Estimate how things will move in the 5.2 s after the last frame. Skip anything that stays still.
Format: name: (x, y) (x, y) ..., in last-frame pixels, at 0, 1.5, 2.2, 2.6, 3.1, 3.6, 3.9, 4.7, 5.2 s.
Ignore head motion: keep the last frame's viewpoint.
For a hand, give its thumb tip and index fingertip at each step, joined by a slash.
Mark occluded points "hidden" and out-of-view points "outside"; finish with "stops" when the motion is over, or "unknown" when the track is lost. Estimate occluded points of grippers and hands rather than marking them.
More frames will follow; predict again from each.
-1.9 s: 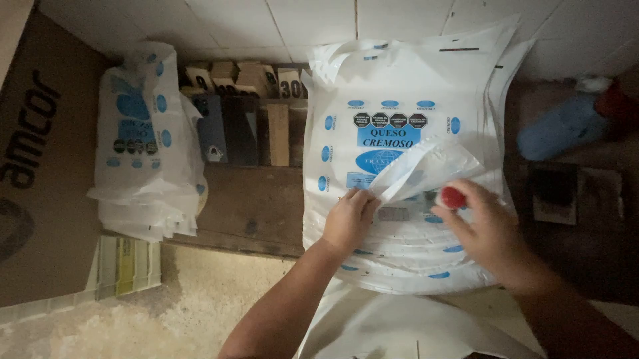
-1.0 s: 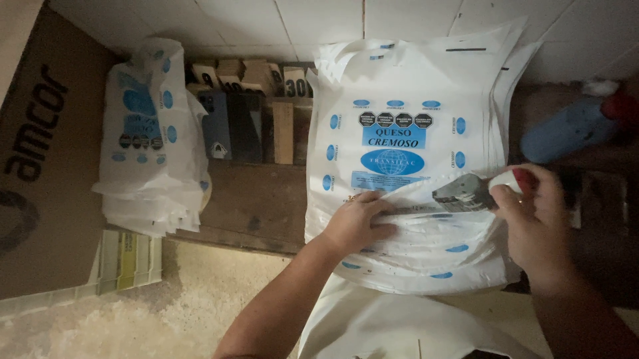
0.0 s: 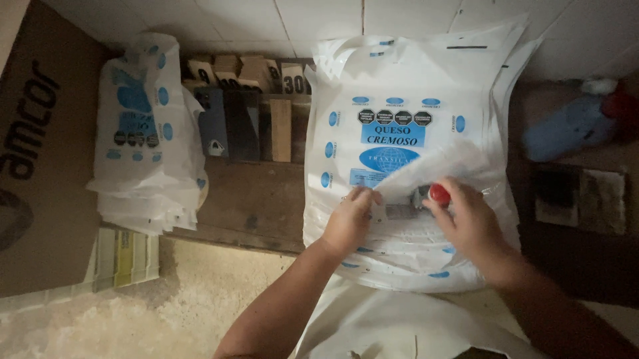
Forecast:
date stamp with red and white handle: (430, 197) (458, 199) (463, 191) (439, 189) (588, 174) (578, 173) (576, 172) (444, 195) (461, 190)
left hand: (369, 211)/(377, 203) (377, 204)/(378, 205) (367, 197)/(370, 193) (374, 212)/(380, 206) (387, 229)/(387, 204) (381, 209)/(377, 207) (376, 205)/(372, 202) (367, 205)/(367, 201) (393, 236)/(382, 206)
right hand: (432, 203)/(437, 184) (484, 182)/(474, 180) (473, 194)/(486, 171) (438, 194)/(444, 173) (595, 176)/(623, 153) (581, 177)/(606, 156) (577, 176)/(602, 154) (445, 203)/(451, 175) (461, 199)/(473, 174)

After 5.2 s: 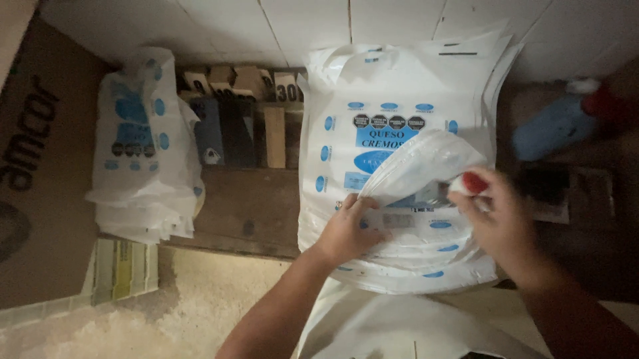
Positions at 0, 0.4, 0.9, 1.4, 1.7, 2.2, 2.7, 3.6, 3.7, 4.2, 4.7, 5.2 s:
date stamp with red and white handle: (453, 189) (487, 204) (535, 217) (538, 215) (524, 208) (495, 202) (439, 204) (526, 199) (518, 201) (434, 207) (504, 198) (503, 206)
left hand: (387, 237)/(376, 207) (387, 246)/(380, 208) (374, 143)/(389, 148) (395, 244)/(417, 204) (394, 233)/(393, 235) (399, 218)/(373, 215) (376, 195)/(373, 185) (384, 220)/(384, 219) (387, 215)/(381, 215) (384, 218)/(392, 204) (390, 224)/(393, 217) (386, 207)/(385, 213)
right hand: (453, 198)/(465, 173) (517, 200)/(524, 185) (562, 220)/(577, 199) (567, 215)/(576, 197) (555, 208)/(567, 190) (522, 204)/(538, 177) (437, 218)/(448, 191) (550, 203)/(568, 175) (539, 206)/(557, 178) (437, 215)/(443, 188) (529, 202)/(548, 175) (515, 218)/(537, 186)

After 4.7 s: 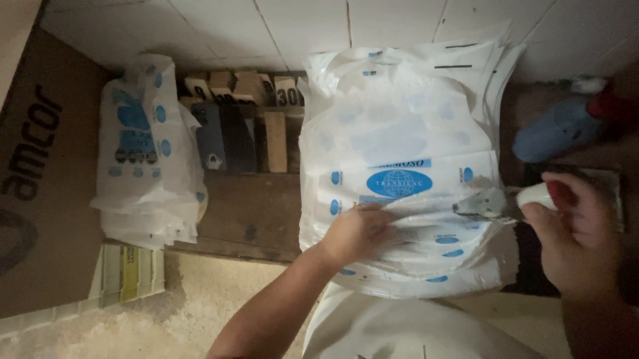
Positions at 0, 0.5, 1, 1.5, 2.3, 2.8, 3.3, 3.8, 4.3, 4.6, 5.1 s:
date stamp with red and white handle: (506, 201) (505, 210) (441, 207) (511, 206) (435, 210) (547, 225) (510, 225) (502, 226) (452, 212) (458, 219) (480, 239)
left hand: (391, 229)/(394, 221) (386, 211)/(386, 217) (398, 231)/(400, 222) (404, 241)/(404, 230) (395, 231)/(400, 212) (399, 235)/(393, 230) (406, 236)/(396, 220) (408, 228)/(402, 225) (401, 211)/(400, 209) (403, 221)/(398, 219) (399, 226)/(394, 227)
right hand: (531, 205)/(550, 179) (517, 222)/(540, 190) (444, 216)/(448, 192) (537, 208)/(554, 189) (437, 217)/(442, 192) (569, 231)/(586, 205) (546, 212)/(527, 203) (530, 215)/(521, 209) (474, 192)/(459, 191) (477, 198)/(460, 193) (501, 223)/(491, 219)

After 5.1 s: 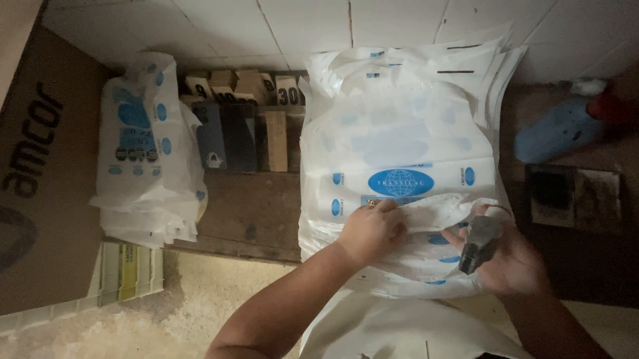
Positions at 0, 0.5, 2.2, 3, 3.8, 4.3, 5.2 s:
date stamp with red and white handle: (482, 238) (476, 228) (455, 243) (634, 192) (575, 175) (450, 201) (439, 197)
left hand: (401, 225)/(395, 227) (399, 226)/(394, 224) (374, 99)/(373, 96) (429, 247)/(433, 234) (405, 234)/(403, 234) (437, 256)/(441, 243) (438, 231)/(428, 180)
right hand: (503, 223)/(493, 219) (501, 212)/(481, 204) (482, 230)/(474, 223) outside (578, 177)/(602, 157) (479, 198)/(480, 201) (439, 206)/(440, 179)

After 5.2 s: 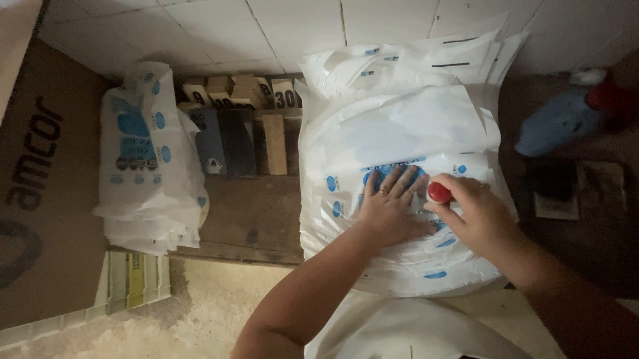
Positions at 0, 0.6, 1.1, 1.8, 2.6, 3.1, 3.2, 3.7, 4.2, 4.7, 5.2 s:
date stamp with red and white handle: (436, 194) (469, 186) (490, 226) (469, 205) (482, 190) (483, 204) (462, 208) (431, 200) (430, 214) (487, 198) (489, 211)
left hand: (437, 229)/(425, 178) (432, 229)/(415, 182) (406, 251)/(403, 234) (384, 228)/(389, 220) (402, 238)/(396, 216) (390, 211)/(390, 212) (388, 210)/(388, 211) (388, 218)/(387, 203) (389, 203)/(388, 193) (412, 224)/(410, 192) (378, 178)/(376, 177)
right hand: (436, 204)/(437, 176) (481, 188)/(492, 168) (529, 222)/(518, 211) (482, 211)/(493, 184) (502, 190)/(510, 165) (507, 202)/(512, 180) (484, 203)/(482, 186) (451, 182)/(442, 173) (428, 225)/(436, 199) (506, 201)/(520, 179) (503, 221)/(520, 189)

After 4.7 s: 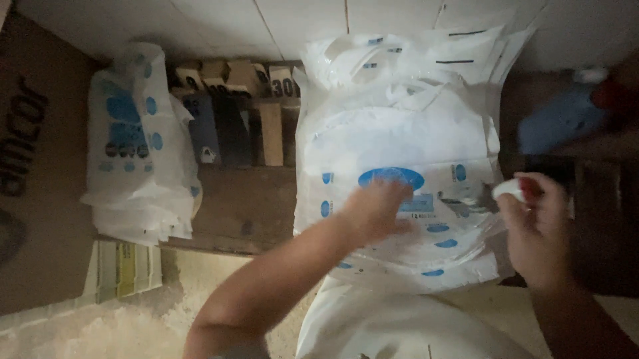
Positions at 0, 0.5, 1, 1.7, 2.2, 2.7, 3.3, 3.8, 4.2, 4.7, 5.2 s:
date stamp with red and white handle: (487, 195) (489, 209) (480, 202) (428, 205) (559, 158) (573, 169) (606, 168) (450, 202) (470, 185) (567, 214) (424, 195)
stack of white Queso Cremoso plastic bags: (398, 165) (397, 168) (398, 172) (401, 168) (402, 174) (408, 175) (405, 172) stops
left hand: (411, 220)/(409, 187) (378, 173)/(375, 171) outside/(410, 351) (428, 227)/(427, 186) (421, 227)/(418, 189) (370, 245)/(371, 244) (376, 219)/(368, 218) (385, 227)/(387, 206) (368, 248)/(372, 232) (376, 228)/(351, 216) (368, 211)/(370, 201)
right hand: (506, 200)/(521, 177) (503, 220)/(521, 188) (489, 213)/(508, 182) (431, 213)/(432, 187) (571, 165)/(594, 141) (579, 177)/(599, 153) (632, 175)/outside (453, 217)/(458, 188) (482, 199)/(494, 168) (580, 229)/(611, 188) (426, 199)/(432, 175)

